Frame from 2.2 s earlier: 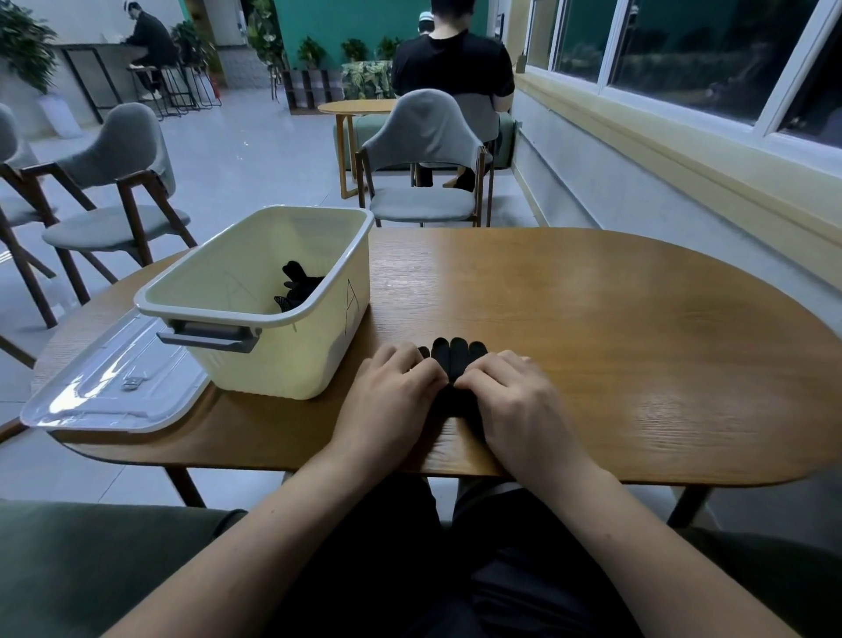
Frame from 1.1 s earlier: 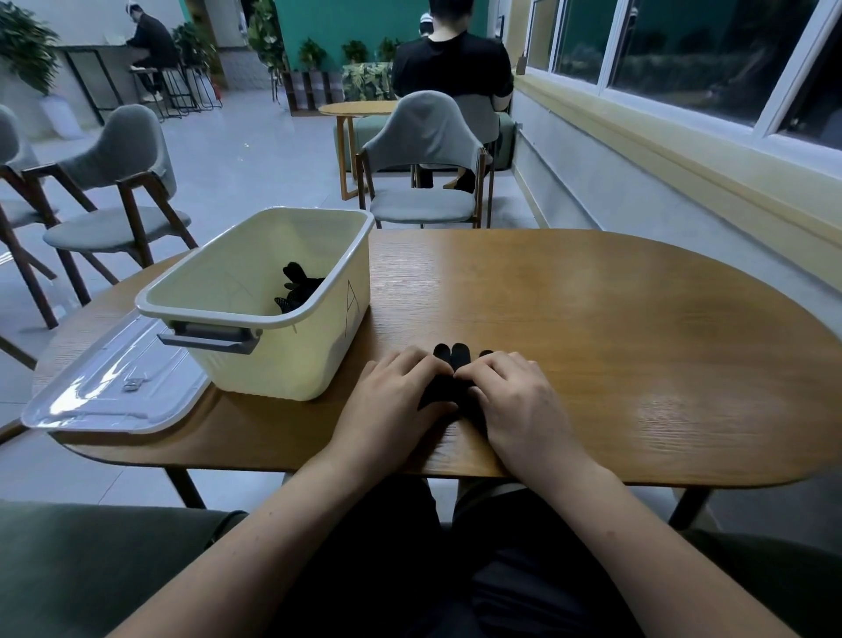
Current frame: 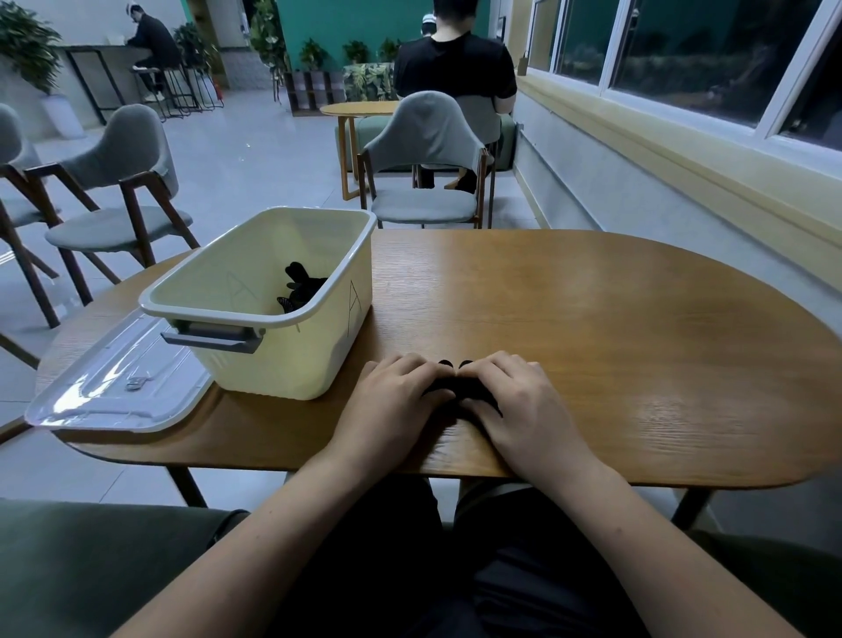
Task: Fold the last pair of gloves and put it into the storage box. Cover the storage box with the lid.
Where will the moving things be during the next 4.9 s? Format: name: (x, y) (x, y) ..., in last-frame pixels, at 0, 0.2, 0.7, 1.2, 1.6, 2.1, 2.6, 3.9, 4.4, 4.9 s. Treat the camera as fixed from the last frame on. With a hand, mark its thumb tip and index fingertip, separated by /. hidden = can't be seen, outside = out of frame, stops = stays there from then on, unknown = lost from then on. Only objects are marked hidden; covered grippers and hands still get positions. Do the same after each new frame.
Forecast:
pair of black gloves: (457, 387) (453, 389) (451, 388) (456, 382) (460, 376) (457, 287) (278, 244) hidden hidden hidden
cream plastic storage box: (272, 304) (272, 304) (272, 304) (272, 304) (272, 304) (272, 304) (272, 304) (279, 306) (382, 291) (451, 287)
left hand: (450, 389)/(453, 370) (445, 401)/(449, 370) (444, 401)/(447, 369) (441, 388)/(447, 352) (446, 380)/(450, 345) (440, 288)/(446, 264) (253, 264)/(274, 239) (242, 269)/(240, 245) (356, 262)/(354, 259) (430, 258)/(423, 260)
right hand: (469, 399)/(464, 379) (468, 394)/(463, 378) (470, 393)/(464, 376) (484, 386)/(480, 360) (486, 390)/(477, 357) (474, 302)/(468, 269) (296, 252)/(293, 230) (301, 273)/(313, 285) (415, 264)/(409, 271) (493, 257)/(481, 267)

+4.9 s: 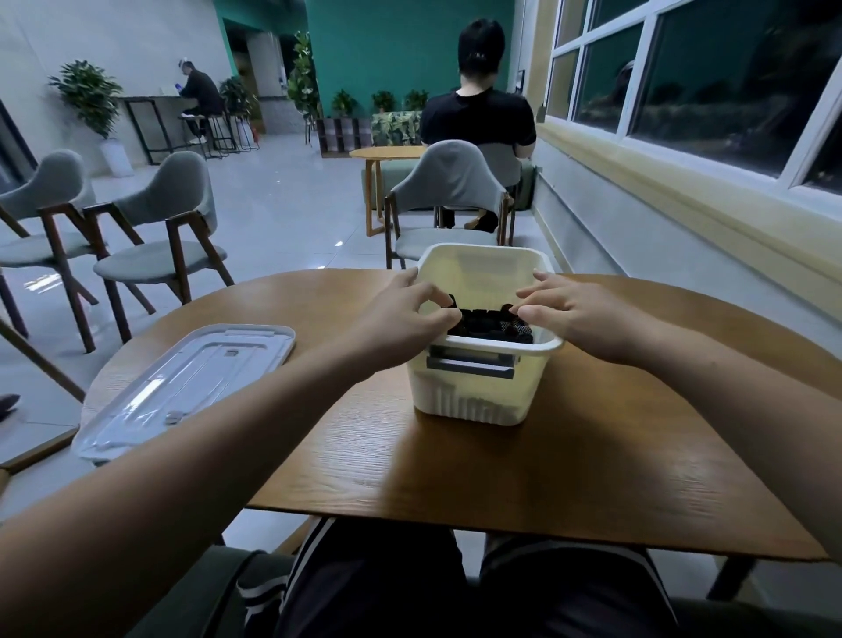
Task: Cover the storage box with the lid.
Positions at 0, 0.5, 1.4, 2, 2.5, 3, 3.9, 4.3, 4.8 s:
pale gray plastic lid: (188, 385) (188, 385) (183, 385) (214, 365) (252, 327) (257, 315) (224, 301) (257, 279) (415, 260)
left hand: (462, 309)/(454, 309) (341, 303)/(337, 299) (262, 388)/(245, 399) (268, 334)/(246, 351) (273, 255)/(261, 282) (285, 234)/(278, 262) (158, 274)/(166, 305) (196, 263)/(203, 290) (340, 241)/(339, 276)
right hand: (523, 308)/(510, 316) (459, 291)/(453, 279) (280, 385)/(279, 379) (307, 405)/(298, 401) (328, 374)/(318, 384) (317, 358)/(309, 378) (320, 299)/(312, 315) (339, 261)/(361, 288) (478, 252)/(498, 273)

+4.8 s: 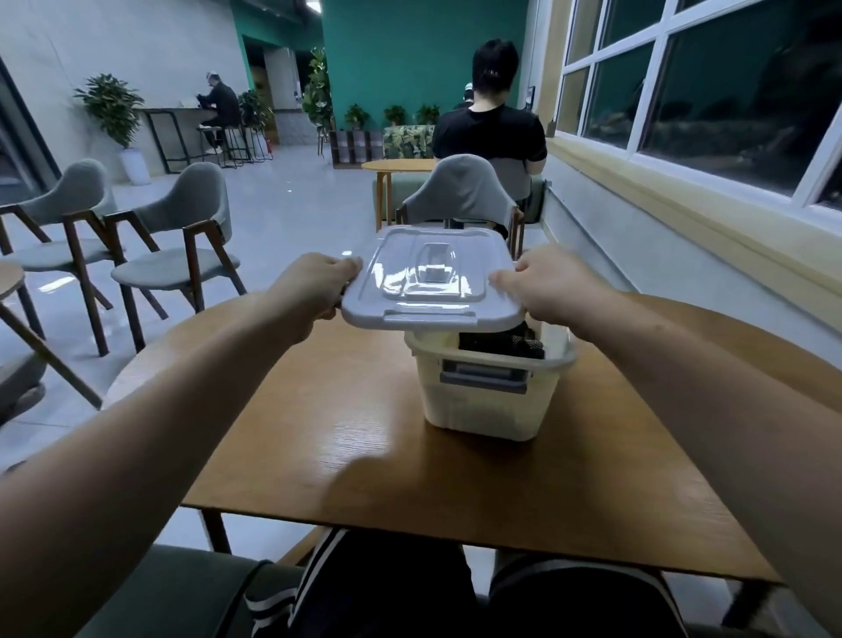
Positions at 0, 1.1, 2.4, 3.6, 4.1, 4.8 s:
pale gray plastic lid: (433, 276) (491, 300) (493, 301) (501, 307) stops
left hand: (357, 255)/(355, 289) (439, 279)/(424, 315) (452, 270)/(420, 279) (471, 232)/(465, 236) (410, 285)/(404, 292) (418, 309)/(424, 312)
right hand: (492, 268)/(512, 289) (560, 293)/(565, 304) (490, 328)/(486, 378) (459, 316)/(452, 358) (574, 282)/(599, 259) (571, 307)/(573, 308)

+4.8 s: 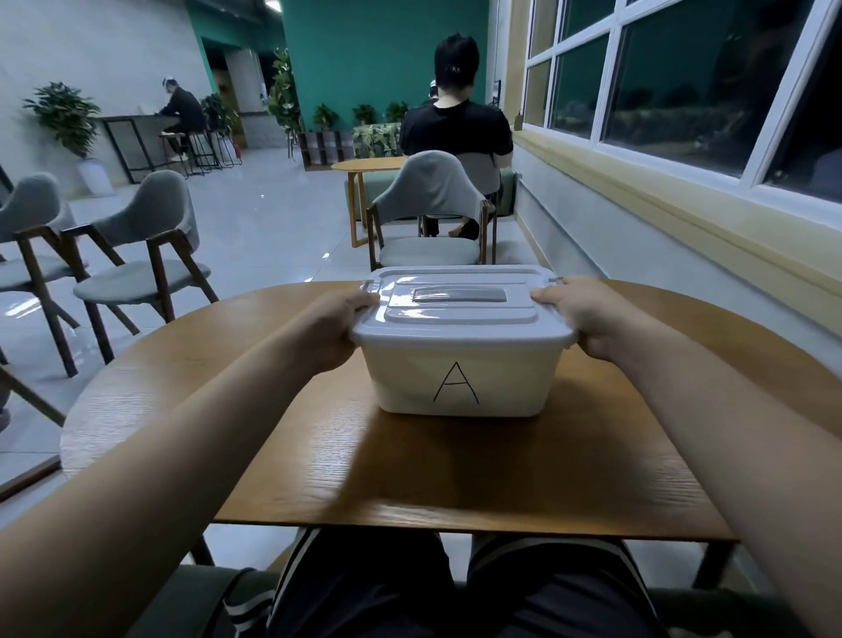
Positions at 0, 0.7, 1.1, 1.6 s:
cream plastic storage box: (460, 354) (460, 354) (460, 347) (461, 316)
pale gray plastic lid: (460, 300) (460, 300) (459, 294) (460, 268)
left hand: (381, 307)/(386, 309) (408, 342)/(391, 299) (401, 335)/(389, 299) (411, 301)/(398, 273)
right hand: (530, 296)/(533, 296) (520, 319)/(537, 284) (517, 327)/(524, 293) (506, 290)/(520, 267)

